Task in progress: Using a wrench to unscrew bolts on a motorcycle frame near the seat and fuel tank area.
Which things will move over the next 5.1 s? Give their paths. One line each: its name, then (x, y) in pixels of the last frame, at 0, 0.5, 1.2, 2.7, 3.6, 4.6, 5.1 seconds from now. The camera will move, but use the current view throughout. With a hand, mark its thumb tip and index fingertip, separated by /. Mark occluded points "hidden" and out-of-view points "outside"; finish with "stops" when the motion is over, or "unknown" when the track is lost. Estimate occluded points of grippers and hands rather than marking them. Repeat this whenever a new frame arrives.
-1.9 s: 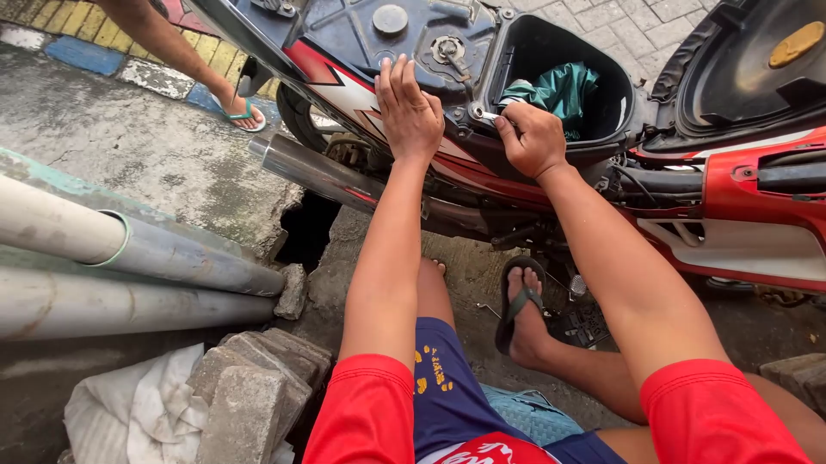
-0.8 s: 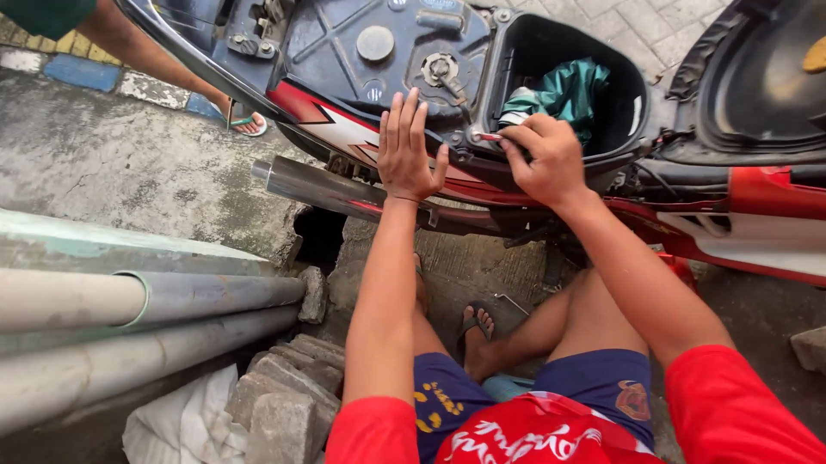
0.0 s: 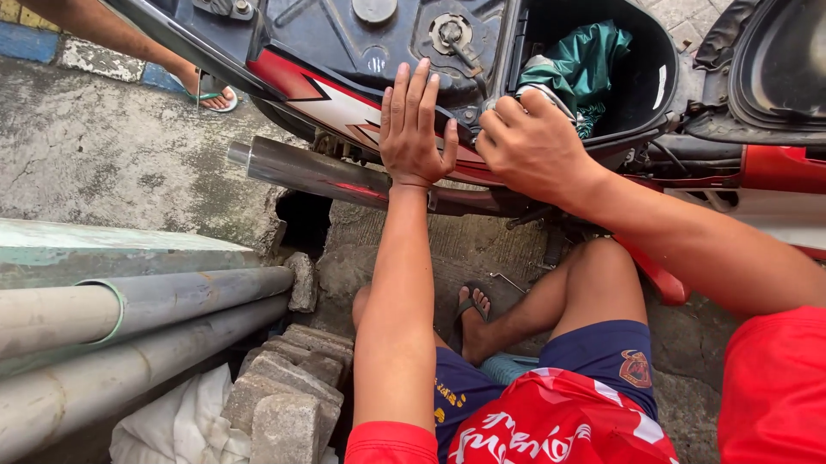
right hand: (489, 123)/(504, 146) (514, 157)/(511, 155) (527, 141)/(526, 153) (508, 126)/(514, 146) (511, 162)/(508, 160) (487, 156)/(506, 168) (512, 132)/(497, 139)

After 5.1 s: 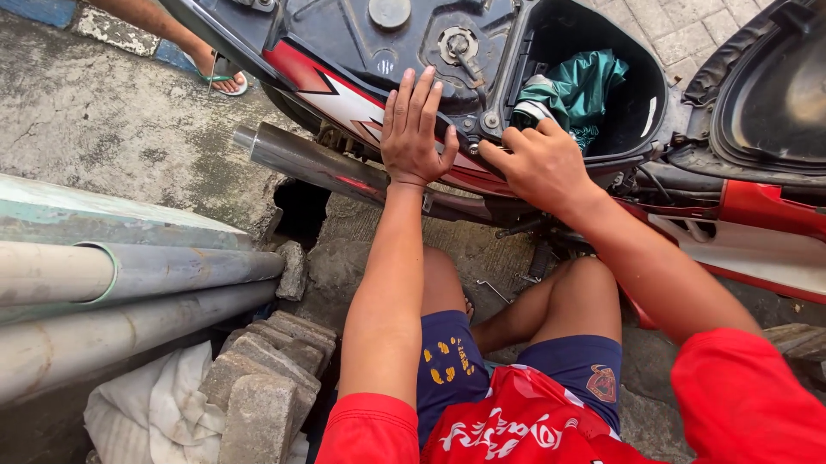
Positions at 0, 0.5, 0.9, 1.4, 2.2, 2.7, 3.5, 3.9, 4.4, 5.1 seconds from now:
right hand: (504, 142)/(490, 147) (485, 145)/(489, 157) (490, 163)/(483, 157) (483, 142)/(490, 153) (499, 147)/(485, 148) (491, 150)/(488, 162) (474, 139)/(483, 151) (487, 149)/(493, 161) (498, 136)/(503, 158) (480, 161)/(482, 164)

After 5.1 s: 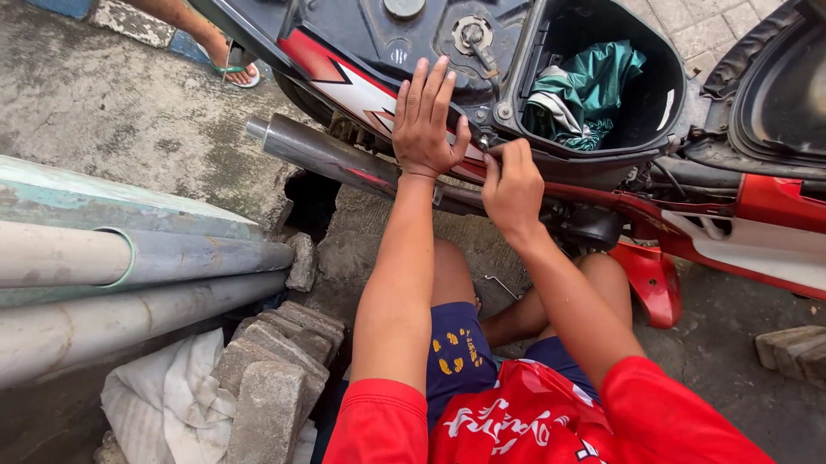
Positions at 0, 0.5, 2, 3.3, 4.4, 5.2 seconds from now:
right hand: (492, 155)/(494, 158) (503, 127)/(508, 151) (497, 129)/(503, 143) (496, 132)/(503, 147) (505, 132)/(507, 149) (511, 146)/(510, 147)

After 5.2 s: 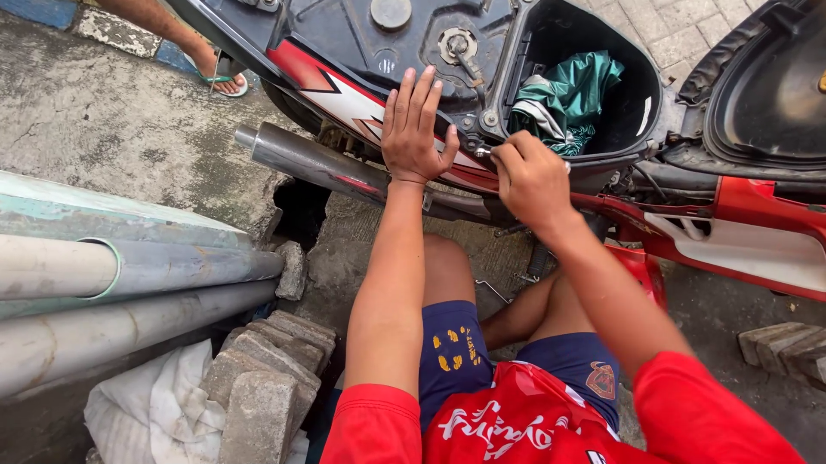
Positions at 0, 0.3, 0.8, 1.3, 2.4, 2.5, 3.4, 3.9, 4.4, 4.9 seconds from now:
right hand: (498, 153)/(497, 154) (485, 142)/(497, 156) (493, 158)/(489, 160) (500, 145)/(497, 161) (507, 144)/(501, 154) (498, 142)/(501, 157) (491, 151)/(493, 156) (470, 137)/(477, 151) (493, 151)/(490, 158) (499, 143)/(503, 159)

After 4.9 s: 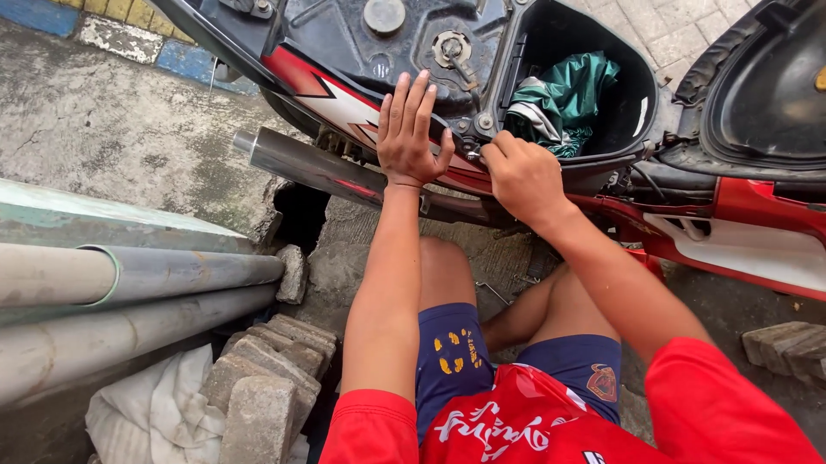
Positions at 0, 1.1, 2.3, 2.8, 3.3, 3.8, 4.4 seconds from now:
small metal wrench: (476, 155) (480, 167) (481, 159) (493, 159) (504, 159) stops
right hand: (494, 148)/(498, 163) (487, 168)/(491, 166) (488, 157)/(493, 161) (479, 139)/(484, 151) (490, 151)/(486, 157) (489, 143)/(495, 155) (487, 152)/(486, 157)

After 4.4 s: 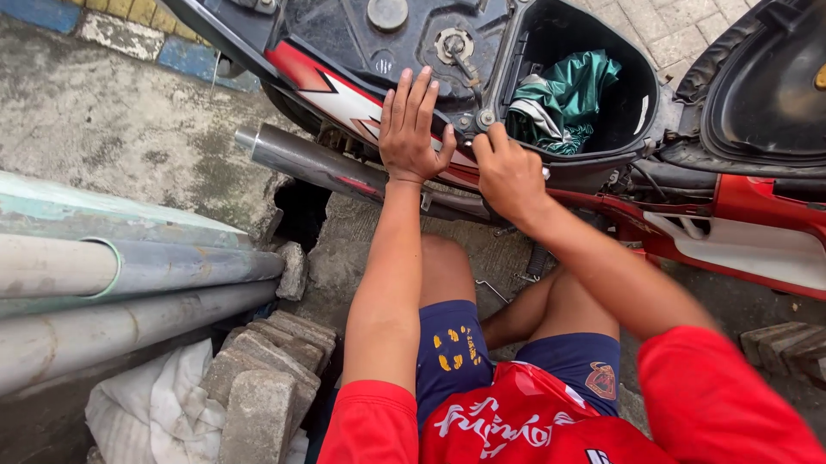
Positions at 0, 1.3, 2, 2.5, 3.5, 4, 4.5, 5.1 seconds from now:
small metal wrench: (506, 159) (482, 158) (480, 156) (478, 154) (475, 149) (471, 144) (518, 130) (474, 143)
right hand: (488, 150)/(487, 155) (488, 161)/(490, 164) (457, 135)/(466, 145) (484, 157)/(490, 161) (476, 153)/(489, 158) (488, 143)/(491, 150) (456, 129)/(464, 143) (494, 147)/(494, 152)

